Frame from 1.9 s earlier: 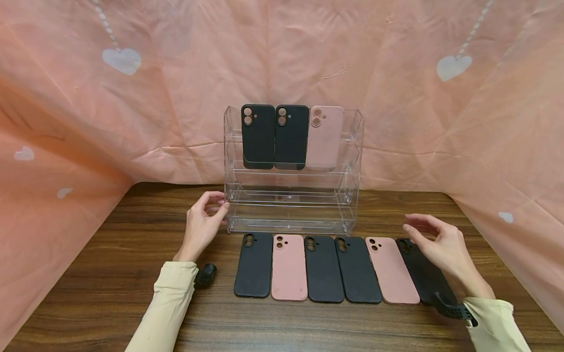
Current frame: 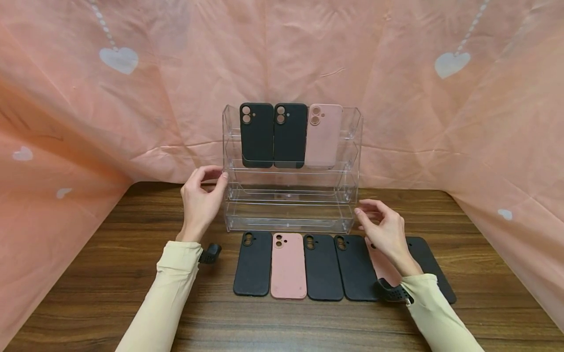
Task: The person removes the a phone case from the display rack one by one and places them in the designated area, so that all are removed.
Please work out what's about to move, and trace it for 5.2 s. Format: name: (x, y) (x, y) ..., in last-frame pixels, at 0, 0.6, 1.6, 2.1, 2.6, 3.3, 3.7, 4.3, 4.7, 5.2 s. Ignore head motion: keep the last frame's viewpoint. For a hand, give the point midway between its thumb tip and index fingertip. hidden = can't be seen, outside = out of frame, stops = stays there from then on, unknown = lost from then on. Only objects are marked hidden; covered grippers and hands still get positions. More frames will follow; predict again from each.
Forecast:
black phone case: (256, 135) (256, 135) (255, 135) (255, 128) (259, 157) (247, 193) (238, 213) (225, 236) (216, 251) (218, 259)
left hand: (229, 171) (242, 130) (250, 124) (250, 116) (249, 137) (239, 171) (233, 189) (223, 213) (216, 227) (220, 235)

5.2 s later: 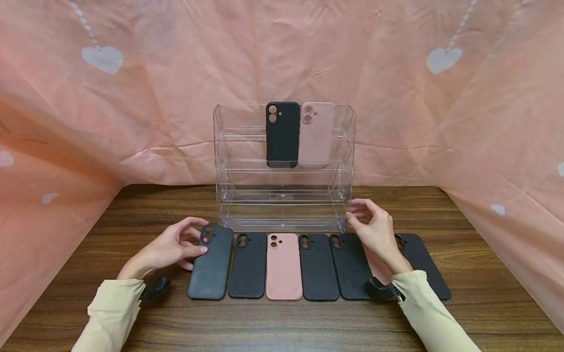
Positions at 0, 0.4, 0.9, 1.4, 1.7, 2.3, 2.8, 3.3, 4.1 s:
left hand: (213, 237) (215, 242) (217, 244) (216, 225) (219, 204) (245, 170) (260, 147) (270, 136) (274, 135)

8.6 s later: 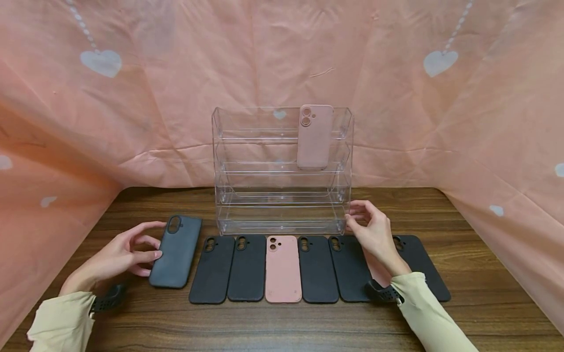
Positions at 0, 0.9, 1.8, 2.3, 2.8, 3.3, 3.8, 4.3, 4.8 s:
black phone case: (176, 251) (177, 269) stops
left hand: (169, 239) (174, 258) (196, 212) (231, 183) (264, 164) (287, 150) (299, 141) (306, 138) (306, 137)

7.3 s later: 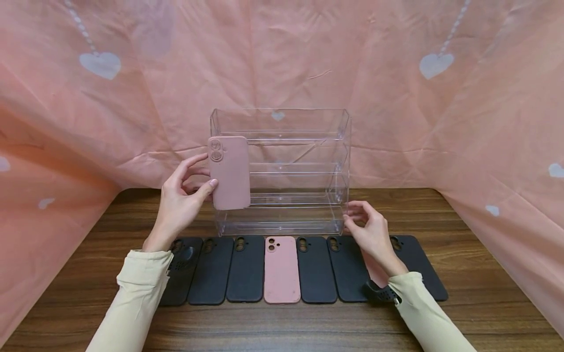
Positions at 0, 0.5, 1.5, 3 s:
pink phone case: (229, 173) (203, 190) (160, 229) (141, 271)
left hand: (218, 168) (190, 184) (151, 222) (138, 262)

